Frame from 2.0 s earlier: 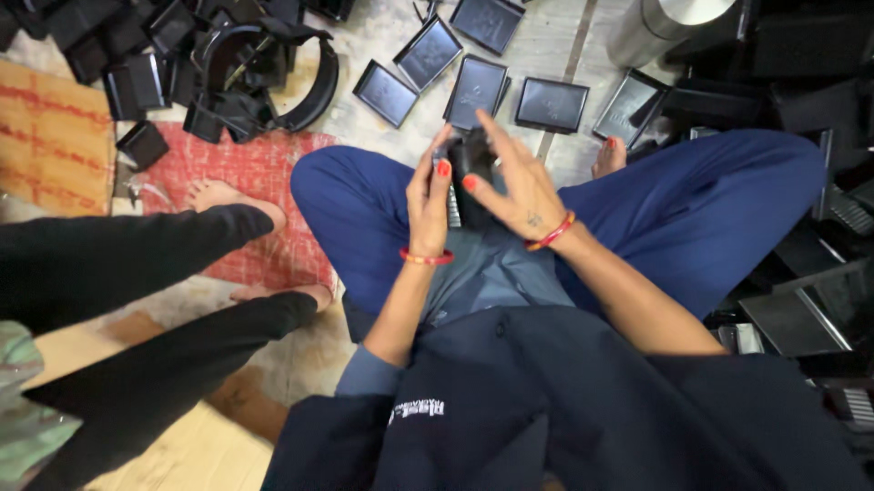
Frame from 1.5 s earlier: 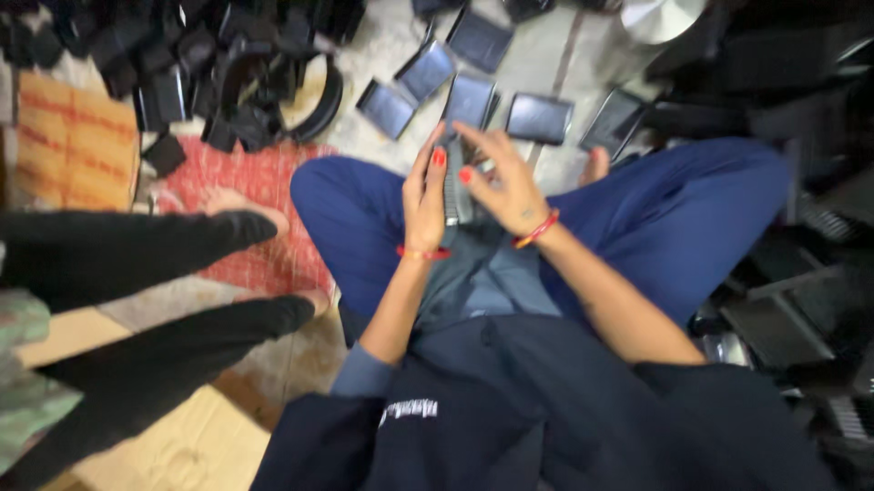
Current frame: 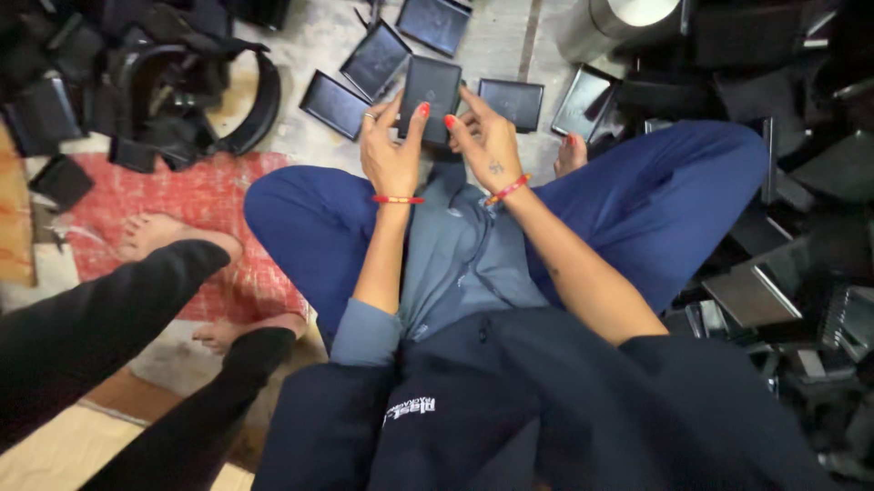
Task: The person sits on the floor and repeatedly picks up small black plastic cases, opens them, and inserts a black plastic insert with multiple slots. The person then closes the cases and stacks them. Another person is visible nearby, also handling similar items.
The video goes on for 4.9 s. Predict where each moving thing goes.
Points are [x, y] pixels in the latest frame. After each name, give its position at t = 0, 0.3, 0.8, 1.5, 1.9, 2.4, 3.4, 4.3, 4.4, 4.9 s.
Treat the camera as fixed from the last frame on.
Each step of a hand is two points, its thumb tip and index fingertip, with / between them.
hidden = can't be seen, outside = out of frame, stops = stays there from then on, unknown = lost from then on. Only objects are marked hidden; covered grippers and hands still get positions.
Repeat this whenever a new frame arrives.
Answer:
black plastic case lid: [512, 104] [512, 104] [500, 110] [512, 81] [450, 154] [447, 163] [415, 92] hidden hidden hidden
black ribbed plastic case half: [377, 59] [377, 59] [377, 59] [308, 63] [425, 165] [426, 171] hidden hidden hidden hidden
stack of five black plastic cases: hidden hidden hidden hidden hidden hidden [413, 107] [423, 118] [429, 112] [449, 90]
left hand: [426, 113]/[403, 91] [410, 112]/[393, 89] [384, 97]/[370, 80] [317, 84]/[267, 31] [404, 142]/[402, 106] [438, 175]/[416, 122] [401, 89]/[377, 61] [422, 138]/[403, 68] [430, 155]/[401, 58] [466, 142]/[411, 32]
right hand: [451, 121]/[462, 85] [496, 120]/[504, 55] [502, 139]/[503, 72] [521, 86]/[512, 36] [458, 150]/[433, 96] [432, 159]/[425, 102] [419, 112]/[463, 78] [427, 147]/[457, 78] [434, 162]/[469, 61] [454, 149]/[481, 34]

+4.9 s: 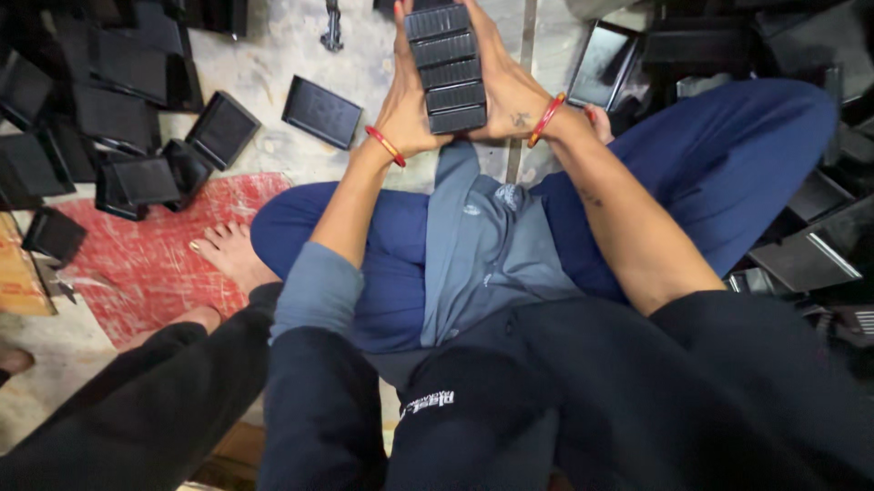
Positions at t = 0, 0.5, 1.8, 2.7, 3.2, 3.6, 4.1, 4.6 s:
stack of five black plastic cases: [445, 68] [456, 80] [464, 78] [329, 268] outside hidden hidden hidden
left hand: [470, 122]/[393, 8] [467, 127]/[409, 28] [471, 129]/[420, 24] [342, 308]/[311, 256] outside outside outside outside
right hand: [458, 133]/outside [468, 139]/[489, 20] [478, 138]/[467, 17] [423, 182]/[352, 133] [420, 58]/[423, 14] [416, 20]/[415, 10] [413, 41]/[414, 6] [410, 84]/[401, 60]

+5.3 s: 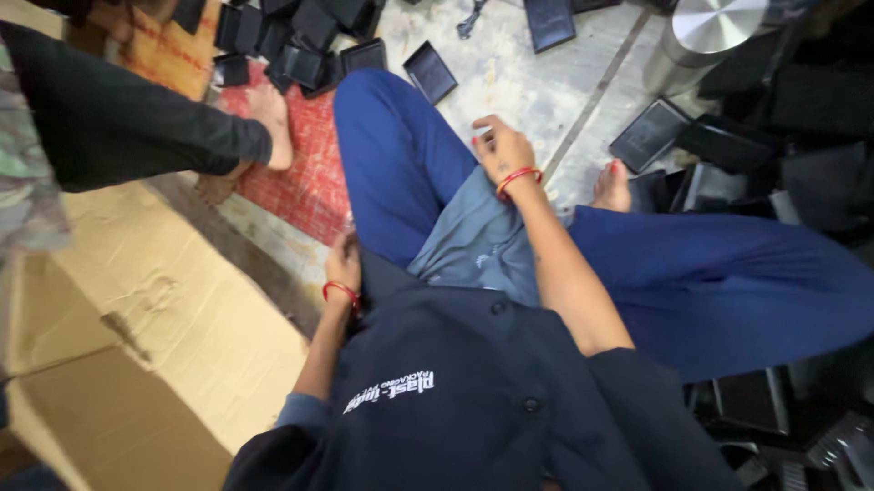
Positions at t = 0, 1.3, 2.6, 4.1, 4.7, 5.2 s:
black plastic case half: [430, 72] [477, 110] [472, 94] [520, 66] stops
black ribbed plastic case half: hidden hidden hidden [564, 20] [489, 89] [474, 105]
left hand: [355, 240]/[353, 219] [446, 167]/[431, 122] [468, 96]/[508, 88] [535, 130]/[531, 95] [496, 101]/[504, 92] [454, 98]/[485, 84]
right hand: [473, 139]/[473, 125] [505, 126]/[516, 120] [569, 36]/[588, 6] [580, 57]/[604, 76] [498, 101]/[504, 109] [544, 42]/[539, 26]

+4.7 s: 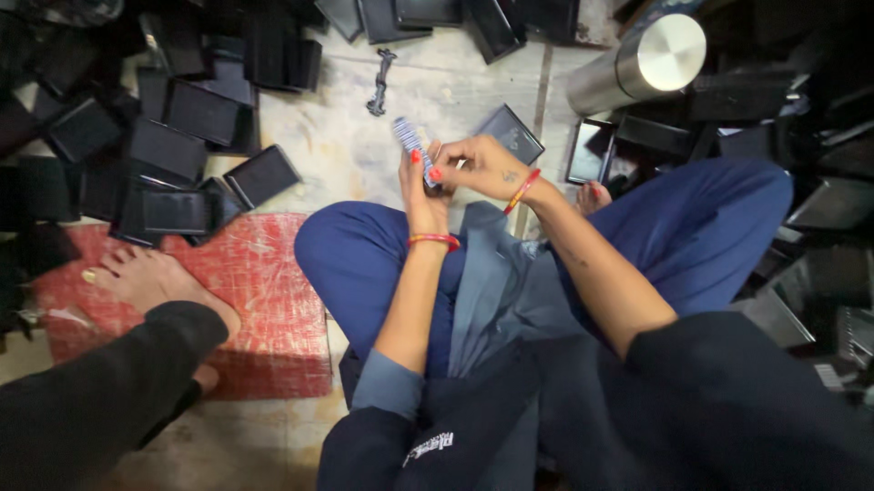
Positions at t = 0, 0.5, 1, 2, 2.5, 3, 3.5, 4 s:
black ribbed plastic case half: [417, 153] [406, 173] [412, 170] [443, 170] [458, 167] [456, 165] [484, 170] [505, 156]
black plastic case half: hidden [439, 55] [383, 181] [395, 172] stops
black plastic case lid: [493, 27] [493, 27] [470, 36] [460, 167] [475, 169] [489, 160] [498, 166] hidden
left hand: [420, 159]/[414, 144] [381, 174]/[401, 146] [395, 167]/[403, 149] [431, 159]/[438, 137] [444, 159]/[447, 136] [436, 156]/[443, 141] [497, 188]/[474, 145] [500, 187]/[478, 156]
right hand: [441, 165]/[444, 168] [455, 92]/[446, 79] [478, 50]/[464, 18] [455, 169]/[454, 128] [475, 160]/[475, 123] [497, 147]/[494, 117] [487, 155]/[493, 128] [521, 92]/[534, 117]

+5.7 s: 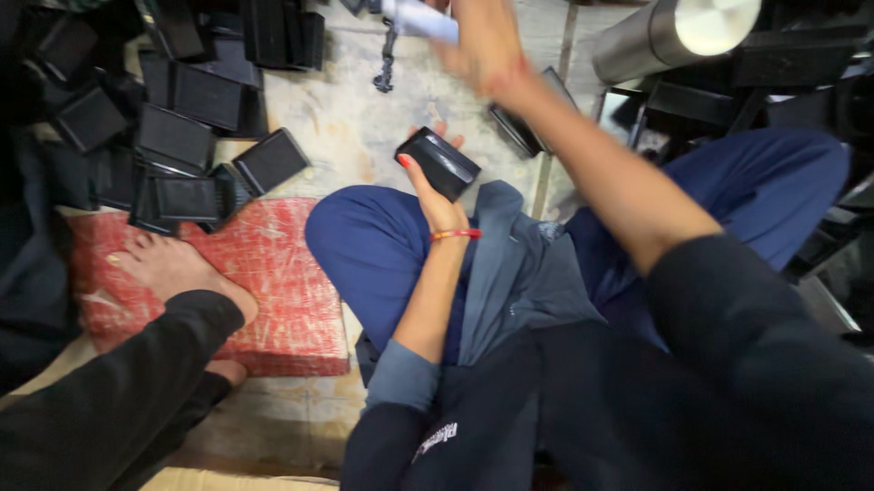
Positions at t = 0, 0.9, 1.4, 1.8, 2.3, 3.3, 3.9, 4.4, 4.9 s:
black plastic case half: [437, 162] [461, 165] [498, 161] [506, 144] [533, 102] [530, 121] stops
black plastic case lid: [421, 19] [477, 158] hidden hidden hidden hidden hidden hidden hidden
black ribbed plastic case half: hidden hidden hidden hidden hidden [490, 6] [436, 158] [437, 159] [442, 193]
black plastic case lid: hidden hidden hidden hidden hidden outside outside [443, 36] [493, 193]
left hand: [404, 162]/[415, 129] [441, 148]/[448, 116] [513, 177]/[497, 141] [501, 162]/[486, 131] [518, 150]/[502, 115] [475, 151]/[424, 123] [414, 165]/[427, 128] [420, 169]/[429, 131] [429, 193]/[437, 161]
right hand: [422, 51]/[438, 22] [471, 170]/[469, 119] [493, 145]/[501, 96] [512, 142]/[519, 114] [531, 86]/[545, 48] [484, 45]/[492, 37] [414, 30]/outside [440, 90]/outside [484, 212]/[496, 134]

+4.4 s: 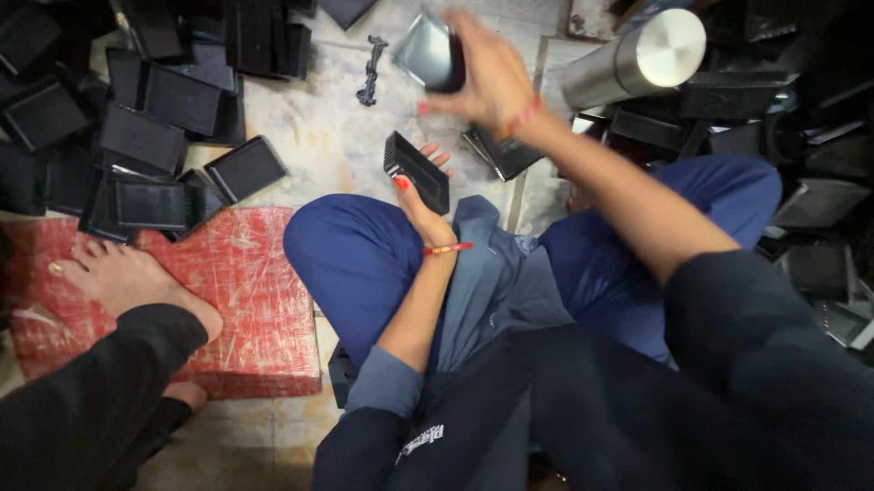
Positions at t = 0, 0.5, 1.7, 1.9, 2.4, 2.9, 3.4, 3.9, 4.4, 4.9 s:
black ribbed plastic case half: [417, 172] [421, 205] [463, 209] [435, 232] [455, 164] [471, 127] hidden hidden hidden hidden
black plastic case lid: [430, 53] [479, 201] [498, 217] [468, 240] hidden hidden hidden hidden hidden hidden
stack of four black plastic cases: hidden hidden hidden hidden hidden [473, 131] [465, 116] [468, 128] [436, 160] outside
left hand: [401, 180]/[408, 145] [409, 203]/[416, 174] [479, 244]/[461, 222] [447, 254]/[422, 233] [457, 218]/[432, 188] [486, 128]/[468, 116] [486, 166]/[429, 71] [467, 168]/[440, 88] [463, 212]/[405, 140] outside
right hand: [422, 105]/[447, 19] [466, 221]/[479, 147] [483, 204]/[475, 158] [454, 229]/[446, 183] [481, 150]/[483, 119] [457, 111]/[476, 95] [471, 165]/[498, 52] [473, 171]/[486, 89] [471, 207]/[450, 112] [431, 140]/[431, 104]

